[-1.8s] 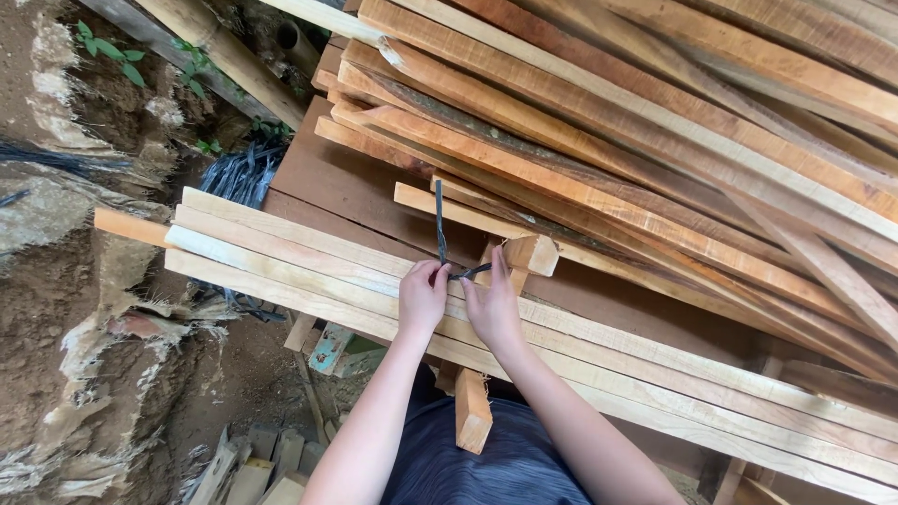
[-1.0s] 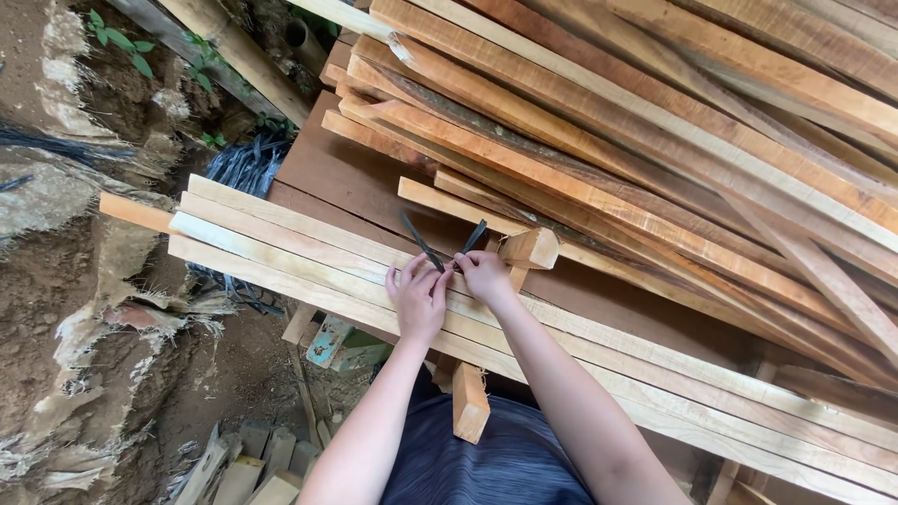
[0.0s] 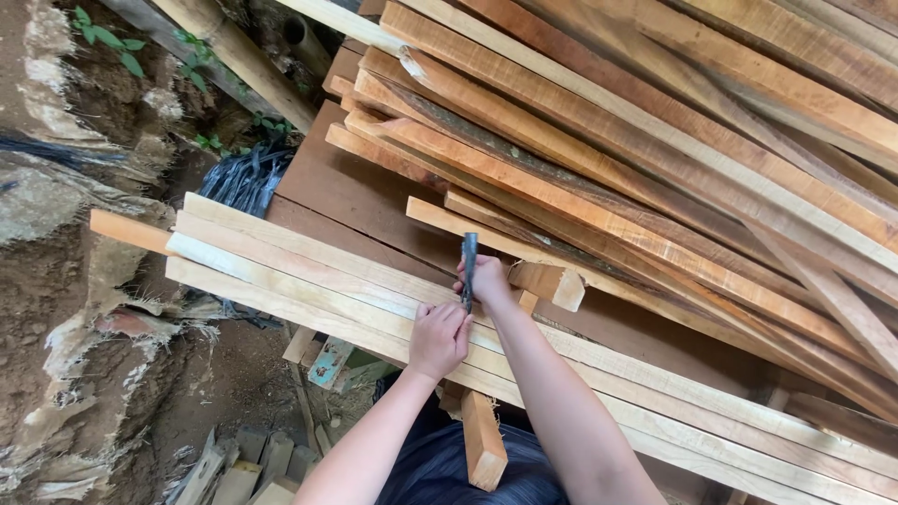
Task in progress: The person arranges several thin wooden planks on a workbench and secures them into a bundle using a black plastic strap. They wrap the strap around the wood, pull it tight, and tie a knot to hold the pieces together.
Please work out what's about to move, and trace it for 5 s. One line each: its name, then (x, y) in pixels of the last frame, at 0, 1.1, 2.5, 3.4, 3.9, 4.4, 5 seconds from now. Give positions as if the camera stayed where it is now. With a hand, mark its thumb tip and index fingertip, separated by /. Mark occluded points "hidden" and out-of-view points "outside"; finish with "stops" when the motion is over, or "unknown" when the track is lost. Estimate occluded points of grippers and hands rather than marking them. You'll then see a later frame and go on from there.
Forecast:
left hand: (474, 314)/(466, 324) (476, 316)/(469, 324) (454, 288)/(458, 287) (464, 278)/(461, 287) stops
right hand: (462, 268)/(458, 269) (466, 281)/(459, 290) (464, 265)/(463, 280) (464, 267)/(463, 274) (472, 287)/(459, 283) (471, 286)/(475, 296) (471, 294)/(470, 290)

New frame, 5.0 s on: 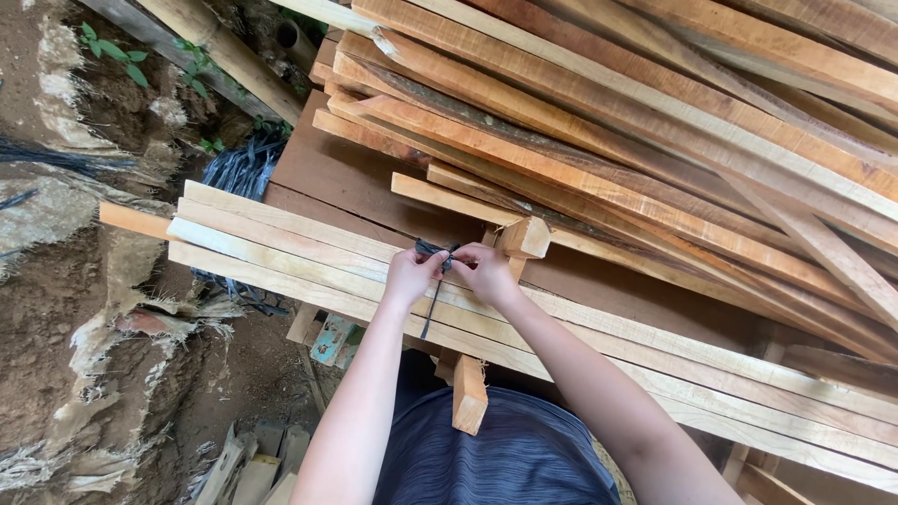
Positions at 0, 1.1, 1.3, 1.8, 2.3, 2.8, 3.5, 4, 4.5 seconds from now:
left hand: (448, 256)/(445, 266) (446, 237)/(437, 237) (450, 239)/(443, 242) (446, 237)/(442, 244) (447, 235)/(443, 244) (444, 255)/(440, 249) (451, 262)/(446, 262) stops
right hand: (454, 267)/(453, 263) (471, 275)/(462, 271) (461, 280)/(454, 272) (452, 287)/(463, 289) (452, 280)/(462, 287) (447, 243)/(448, 257) (454, 223)/(448, 240) (446, 240)/(442, 242) (465, 225)/(450, 232)

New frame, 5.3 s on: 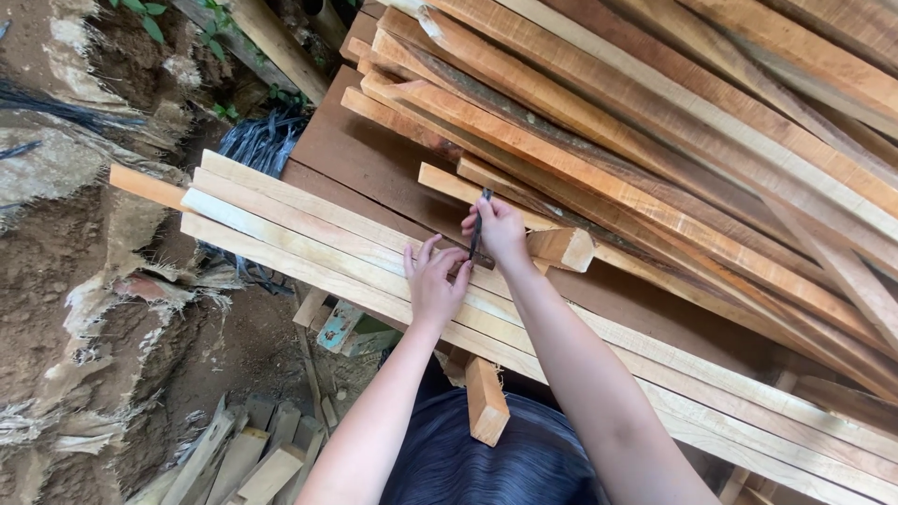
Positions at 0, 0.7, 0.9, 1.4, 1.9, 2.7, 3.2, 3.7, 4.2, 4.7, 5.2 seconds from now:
left hand: (471, 263)/(470, 261) (463, 262)/(466, 259) (466, 270)/(466, 260) (465, 266)/(471, 270) (462, 270)/(467, 276) (452, 240)/(457, 225) (455, 260)/(456, 258) (467, 251)/(466, 246) stops
right hand: (484, 199)/(473, 211) (475, 263)/(462, 251) (473, 270)/(467, 263) (470, 238)/(465, 250) (477, 229)/(469, 233) (467, 242)/(463, 259) (470, 240)/(466, 249) (468, 239)/(466, 247) (471, 253)/(466, 241) (478, 254)/(473, 254) (471, 268)/(474, 269)

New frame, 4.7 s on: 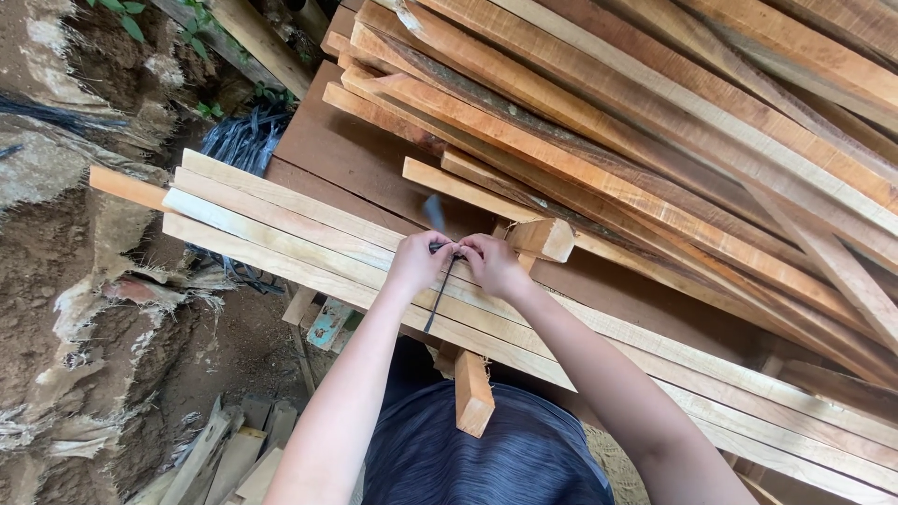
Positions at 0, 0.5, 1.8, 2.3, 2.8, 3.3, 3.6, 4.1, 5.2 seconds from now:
left hand: (452, 250)/(453, 251) (453, 250)/(451, 248) (456, 235)/(459, 247) (458, 207)/(453, 211) (465, 223)/(456, 213) (465, 243)/(459, 244) (466, 243)/(462, 249) (440, 255)/(400, 236) (395, 279)/(392, 292)
right hand: (463, 251)/(458, 250) (457, 264)/(460, 265) (469, 252)/(475, 258) (455, 276)/(469, 279) (462, 235)/(454, 238) (466, 204)/(457, 218) (472, 206)/(462, 215) (448, 220)/(456, 223) (442, 228)/(452, 205)

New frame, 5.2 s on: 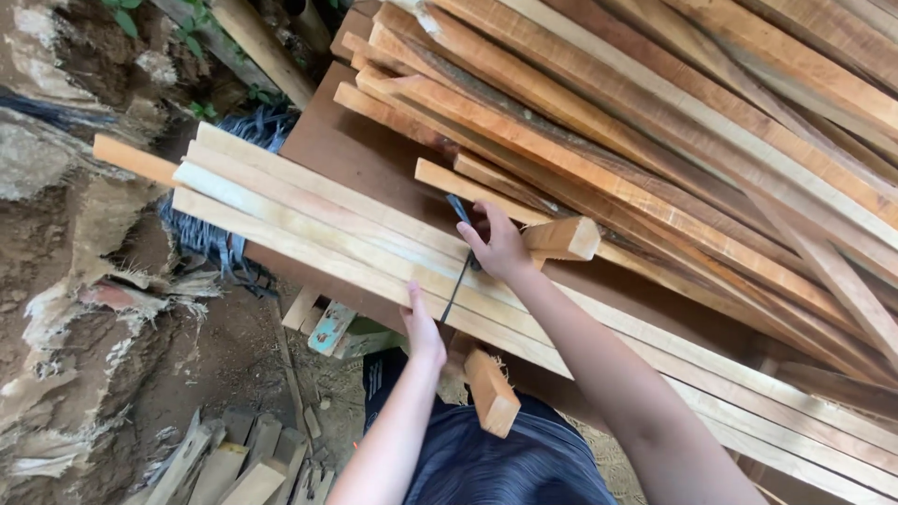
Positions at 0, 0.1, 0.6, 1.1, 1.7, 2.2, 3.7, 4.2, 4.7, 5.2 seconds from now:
black plastic strap: hidden hidden hidden hidden (253, 273) (323, 306) (738, 452) (740, 424) (744, 436) (751, 430)
left hand: (415, 277)/(407, 292) (407, 280)/(386, 292) (282, 266)/(272, 258) (211, 263)/(223, 248) (241, 268)/(235, 253) (300, 276)/(302, 275) (753, 407)/(738, 369) (766, 396)/(725, 383) (750, 411)/(736, 370) (676, 448)/(727, 388)
right hand: (461, 228)/(470, 205) (452, 235)/(463, 205) (257, 274)/(261, 262) (288, 252)/(279, 239) (267, 266)/(268, 274) (322, 317)/(316, 329) (751, 461)/(716, 464) (759, 432)/(713, 434) (764, 435)/(717, 434) (791, 438)/(729, 430)

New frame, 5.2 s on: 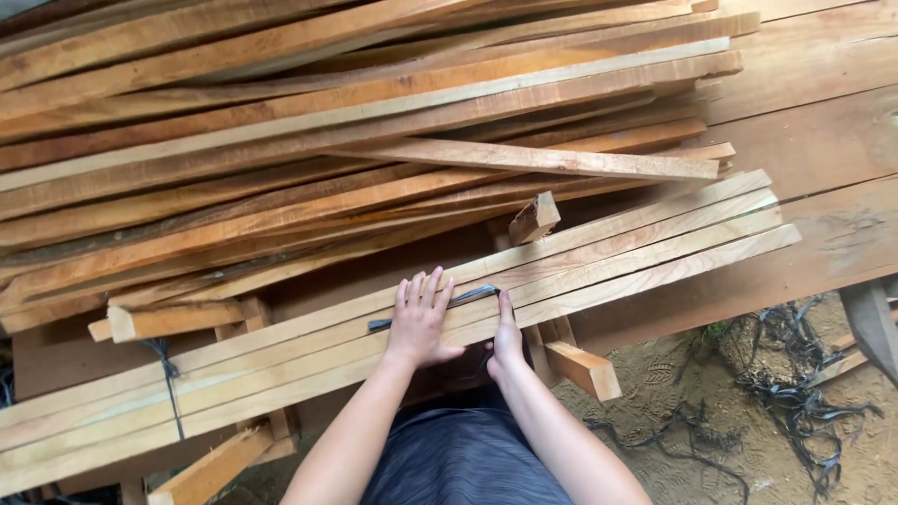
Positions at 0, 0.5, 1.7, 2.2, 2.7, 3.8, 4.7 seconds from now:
black plastic strap: (495, 293) (500, 293) (456, 402) (500, 390) (495, 376) (460, 310) (461, 282)
left hand: (459, 350)/(451, 279) (463, 334)/(455, 278) (433, 295)/(423, 277) (439, 264)/(435, 273) (475, 267)/(455, 282) (434, 247)/(445, 254) (450, 254)/(456, 263)
right hand: (504, 283)/(500, 301) (502, 283)/(503, 307) (490, 359)/(492, 365) (487, 340)/(487, 336) (488, 335)/(487, 332) (468, 341)/(471, 351) (456, 229)/(457, 226)

